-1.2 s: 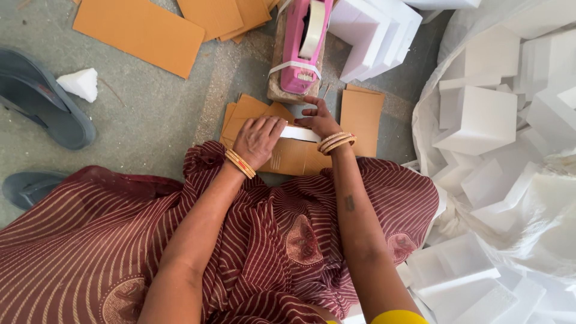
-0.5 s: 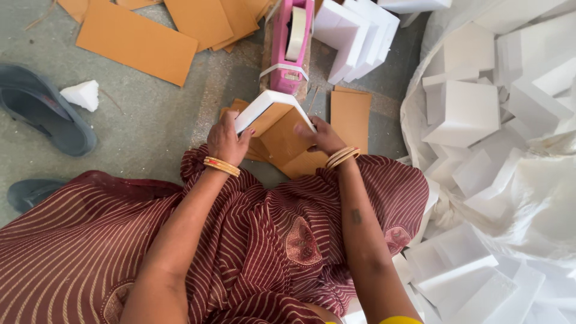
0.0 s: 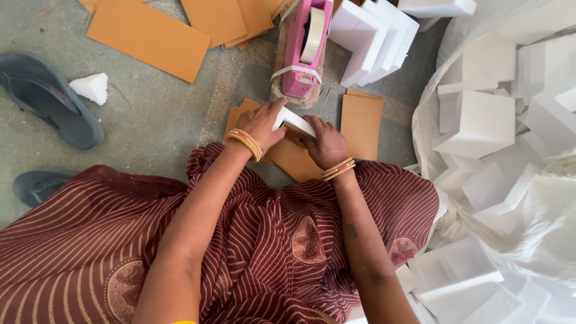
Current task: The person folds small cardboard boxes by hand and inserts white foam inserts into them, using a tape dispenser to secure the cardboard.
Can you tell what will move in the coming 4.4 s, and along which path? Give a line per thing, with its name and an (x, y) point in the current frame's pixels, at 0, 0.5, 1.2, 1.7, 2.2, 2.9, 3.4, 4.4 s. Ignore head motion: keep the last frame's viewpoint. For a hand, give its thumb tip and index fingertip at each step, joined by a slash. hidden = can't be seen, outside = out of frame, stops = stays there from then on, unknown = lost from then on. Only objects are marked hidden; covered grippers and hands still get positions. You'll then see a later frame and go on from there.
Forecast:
white foam corner piece with brown cardboard: (290, 126) (297, 130) (297, 121) (298, 122) (291, 119) (299, 149) (308, 138) hidden
left hand: (285, 129)/(283, 95) (281, 129)/(280, 103) (284, 121)/(278, 98) (279, 122)/(278, 99) (280, 125)/(277, 100) (287, 146)/(293, 131) (277, 149)/(278, 129) (254, 154)/(251, 134)
right hand: (300, 139)/(304, 118) (310, 67)/(308, 76) (295, 125)/(293, 132) (305, 141)/(310, 148) (297, 94)/(313, 63) (301, 128)/(314, 112) (334, 127)/(328, 128) (526, 19)/(557, 7)

